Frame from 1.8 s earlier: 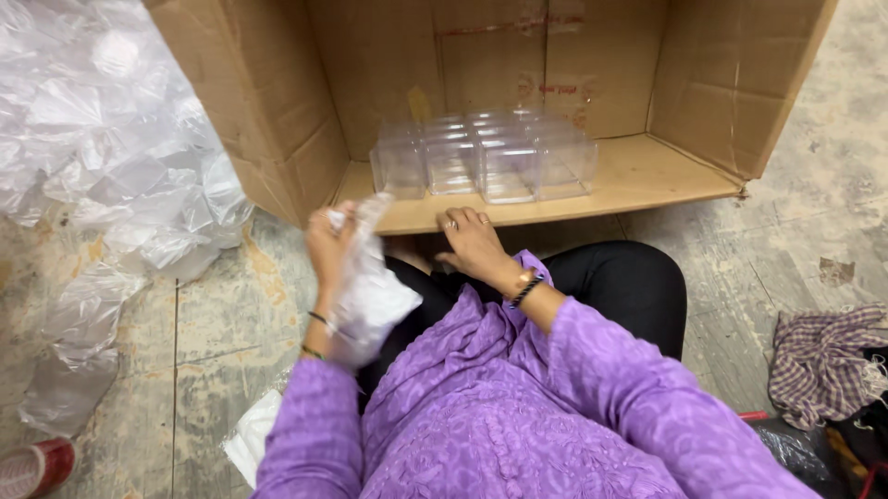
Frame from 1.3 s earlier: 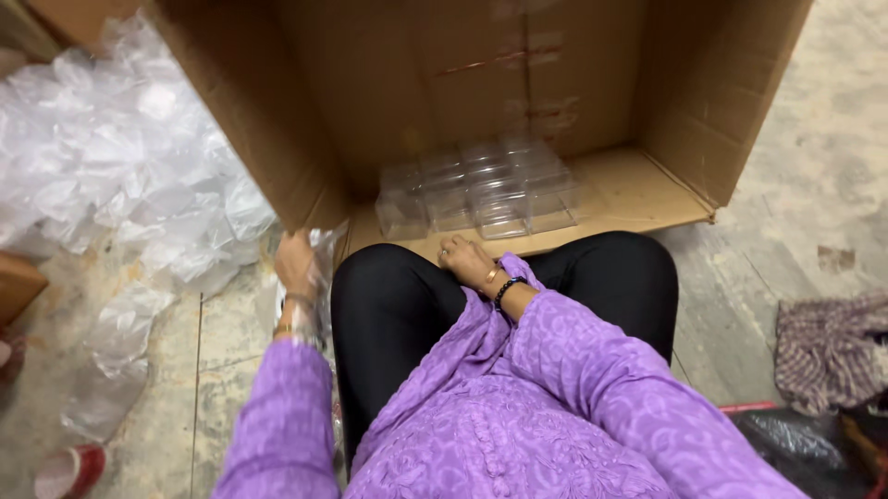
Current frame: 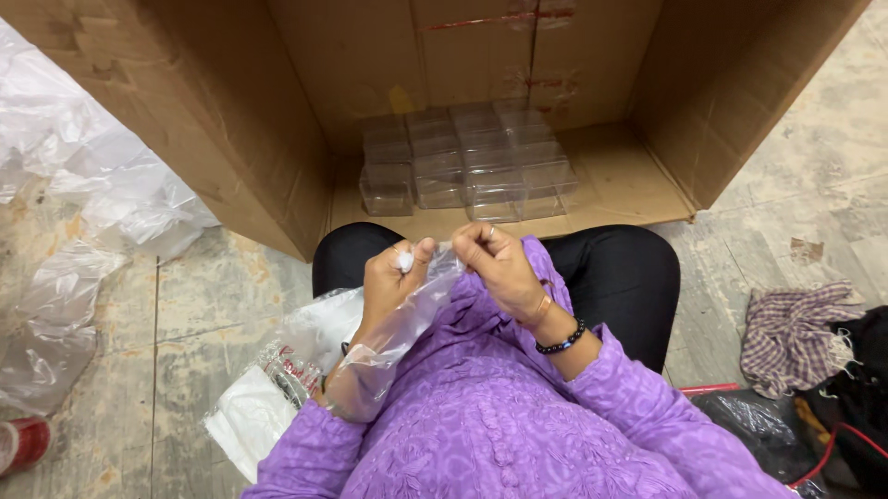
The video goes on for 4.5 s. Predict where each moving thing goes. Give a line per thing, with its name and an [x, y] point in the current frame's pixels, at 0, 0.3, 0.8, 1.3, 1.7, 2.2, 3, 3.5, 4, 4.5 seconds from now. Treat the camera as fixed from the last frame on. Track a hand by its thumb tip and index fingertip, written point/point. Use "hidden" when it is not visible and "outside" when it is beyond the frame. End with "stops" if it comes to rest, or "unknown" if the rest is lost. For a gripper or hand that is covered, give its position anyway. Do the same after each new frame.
bunch of thin plastic bags: [333, 322] [394, 349] [460, 292] [418, 322] [385, 379] [401, 383] [301, 387] [367, 318] [433, 299] [432, 319]
clear plastic box: [490, 198] [490, 198] [481, 210] [412, 220] [360, 299] [391, 236] [247, 315] [242, 274] stops
clear plastic box: [538, 197] [538, 197] [538, 197] [538, 197] [538, 197] [538, 197] [542, 201] [483, 216] [481, 200] [481, 200]
clear plastic bag: [395, 333] [425, 321] [463, 204] [381, 206] [342, 302] [381, 234] [247, 315] [242, 270] stops
left hand: [432, 246]/[424, 270] [415, 301]/[431, 295] [464, 200]/[467, 193] [389, 229]/[393, 225] [326, 304]/[330, 296] [412, 297]/[413, 290] [240, 301]/[260, 332] [346, 248]/[363, 242] [442, 241]/[440, 229] [439, 231]/[436, 249]
right hand: [460, 242]/[458, 249] [495, 280]/[497, 287] [508, 198]/[509, 198] [477, 224]/[479, 225] [400, 281]/[410, 289] [425, 208]/[410, 206] [557, 222]/[563, 177] [496, 223]/[504, 184] [467, 239]/[463, 234] [474, 235]/[474, 241]

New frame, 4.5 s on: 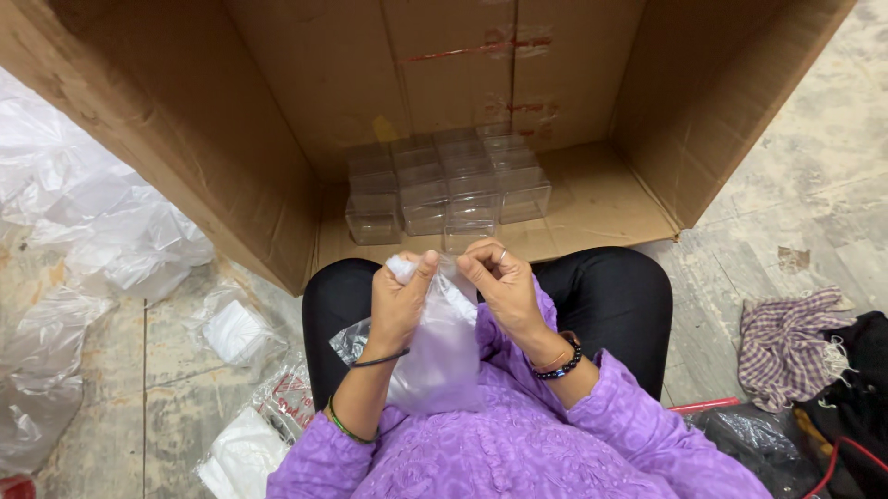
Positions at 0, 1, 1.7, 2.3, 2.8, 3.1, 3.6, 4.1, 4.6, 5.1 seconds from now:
bunch of thin plastic bags: [427, 347] [440, 339] [349, 448] [288, 426] [371, 347] [339, 320] [420, 347] [399, 378] [447, 332] [406, 419]
clear plastic box: [472, 226] [453, 256] [373, 338] [235, 332] [202, 358] stops
clear plastic box: [373, 219] [373, 219] [373, 219] [378, 233] [475, 244] [473, 222] [473, 222] [473, 222] [463, 235] [411, 345]
clear plastic bag: [444, 326] [448, 273] [364, 342] [239, 325] [202, 357] stops
clear plastic bag: hidden hidden hidden hidden hidden [415, 347] [429, 340] [451, 314] [453, 241] [413, 353]
left hand: [430, 258]/[428, 276] [411, 239]/[422, 243] [348, 355]/[362, 372] [236, 361]/[222, 403] [388, 267]/[390, 269] [416, 229]/[405, 226] [421, 266]/[421, 271] [425, 299]/[429, 289] [436, 230]/[443, 219] [390, 373]/[422, 356]
right hand: [466, 261]/[465, 266] [488, 234]/[478, 248] [352, 302]/[366, 296] [391, 243]/[390, 210] [459, 235]/[468, 205] [427, 263]/[420, 256] [456, 265]/[449, 264] [495, 293]/[492, 297] [491, 213]/[486, 225] [389, 314]/[387, 322]

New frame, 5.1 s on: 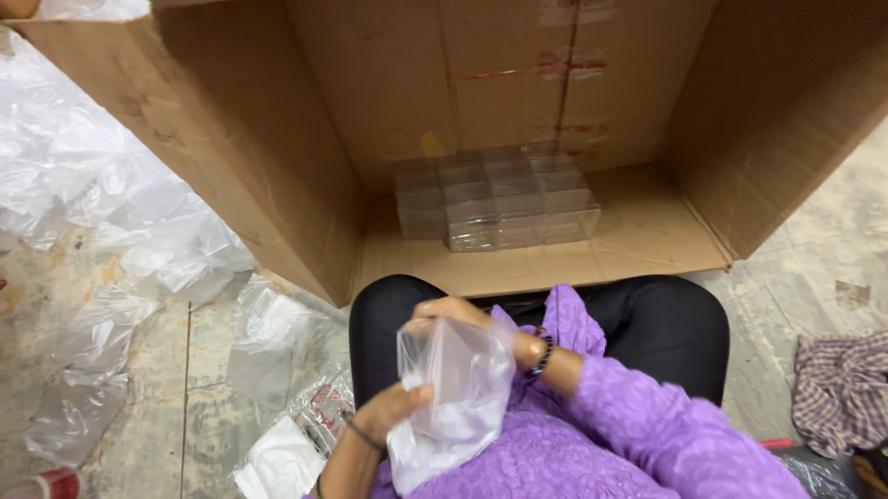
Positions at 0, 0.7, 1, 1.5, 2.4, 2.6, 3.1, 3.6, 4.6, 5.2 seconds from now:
bunch of thin plastic bags: [437, 437] [326, 443] [317, 427] [455, 325] [460, 387] [436, 392] [493, 339] [379, 451] [293, 401] [332, 364]
clear plastic box: [451, 363] [289, 353] stops
clear plastic box: [422, 219] [415, 230] [503, 270] [520, 242] [520, 242] [520, 242] [509, 249] [392, 364] [223, 356] [207, 342]
clear plastic box: hidden hidden [418, 200] [418, 200] [418, 200] [418, 200] [418, 200] [418, 200] [423, 193] [524, 269]
clear plastic bag: [451, 371] [289, 353] stops
clear plastic bag: hidden hidden hidden hidden [474, 378] [509, 366] [517, 264] [387, 371] [222, 355] [207, 343]
left hand: [423, 388]/[453, 372] [308, 360]/[286, 387] [300, 342]/[316, 343] [446, 246]/[452, 230] [469, 295]/[473, 312] [451, 316]/[459, 319] [482, 227]/[488, 223] [352, 353]/[367, 352] [266, 355]/[267, 356] [324, 315]/[324, 299]
right hand: [423, 329]/[421, 336] [418, 238]/[415, 202] [507, 270]/[503, 228] [476, 288]/[475, 267] [509, 281]/[507, 289] [529, 316]/[524, 309] [534, 216]/[527, 223] [404, 319]/[419, 330] [407, 219]/[397, 177] [524, 297]/[499, 233]

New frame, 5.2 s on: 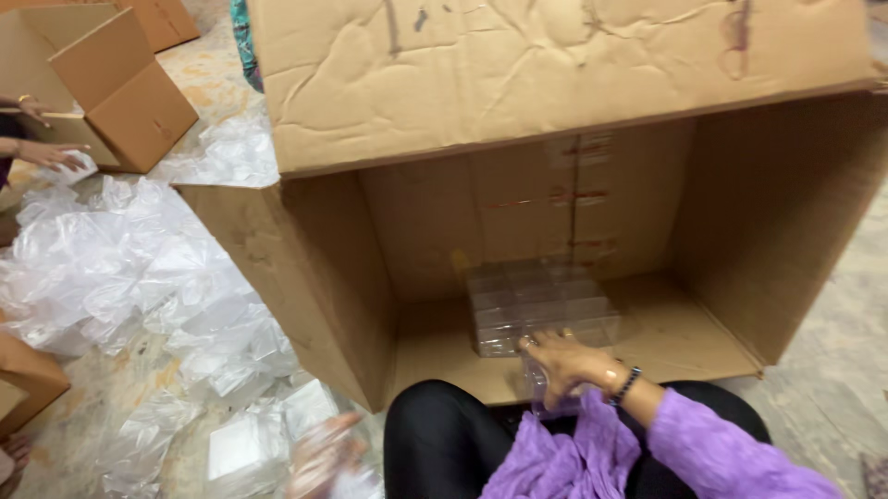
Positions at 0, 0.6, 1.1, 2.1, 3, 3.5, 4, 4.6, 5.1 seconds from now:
bunch of thin plastic bags: [354, 482] [407, 435] [456, 483] outside [493, 486] outside outside [369, 466] [446, 451]
clear plastic box: [552, 377] [538, 361] [538, 361] [538, 361] [511, 378] [406, 483] [324, 438] [288, 404] [288, 404]
clear plastic bag: hidden [483, 444] [491, 455] [484, 473] [505, 389] [405, 491] [324, 438] [288, 407] [288, 407]
left hand: [350, 426]/[352, 407] [487, 352]/[479, 349] [483, 392]/[482, 398] [491, 393]/[491, 410] [478, 359]/[485, 361] [388, 483]/[399, 481] [317, 466]/[344, 456] [351, 403]/[354, 400] [453, 413]/[444, 421]
right hand: [555, 408]/[524, 340] [495, 382]/[492, 372] [502, 387]/[493, 381] [519, 391]/[515, 399] [540, 358]/[543, 374] [419, 429]/[438, 445] [496, 418]/[502, 412] [467, 405]/[468, 388] [484, 407]/[479, 404]

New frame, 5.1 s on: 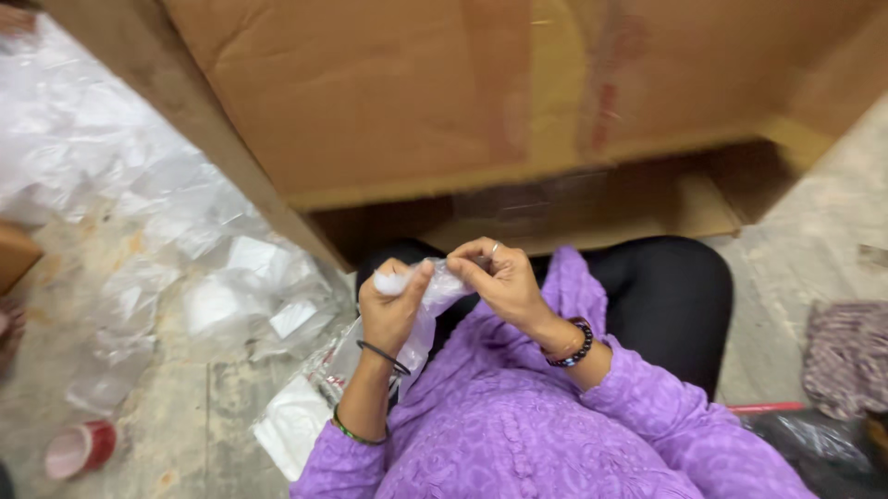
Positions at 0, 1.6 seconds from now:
bunch of thin plastic bags: [423, 305] [458, 363]
left hand: [430, 273]/[422, 279] [432, 267]/[442, 269]
right hand: [460, 266]/[456, 263] [494, 246]/[481, 241]

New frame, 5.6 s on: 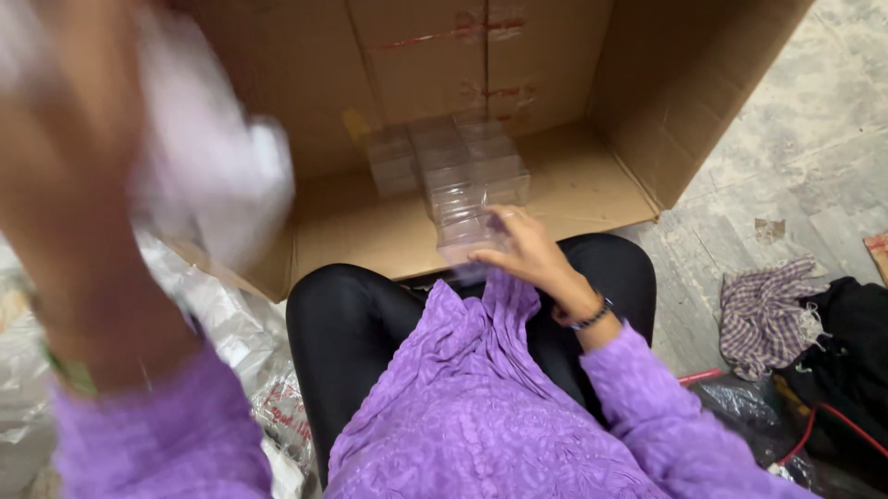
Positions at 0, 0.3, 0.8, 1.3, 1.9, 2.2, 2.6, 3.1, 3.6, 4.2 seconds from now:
bunch of thin plastic bags: [215, 173] [391, 383] [389, 387] [341, 430] [374, 411] [374, 434] [363, 442] [368, 445] [365, 409] [368, 425]
clear plastic box: [472, 247] [455, 304] [419, 301] [462, 323] [403, 302] [400, 323] [404, 337] [398, 333] [407, 327] [390, 339]
left hand: [242, 157]/[168, 71] [411, 305]/[427, 242] [416, 315]/[399, 261] [325, 350]/[352, 290] [392, 354]/[368, 275] [419, 370]/[389, 288] [425, 394]/[396, 309] [429, 390]/[391, 300] [389, 307]/[407, 273] [383, 311]/[410, 293]
right hand: [480, 256]/[486, 213] [469, 274]/[462, 260] [434, 346]/[435, 273] [492, 376]/[473, 300] [423, 335]/[430, 275] [435, 376]/[433, 305] [441, 393]/[438, 317] [435, 387]/[426, 302] [442, 377]/[404, 299] [428, 383]/[399, 308]

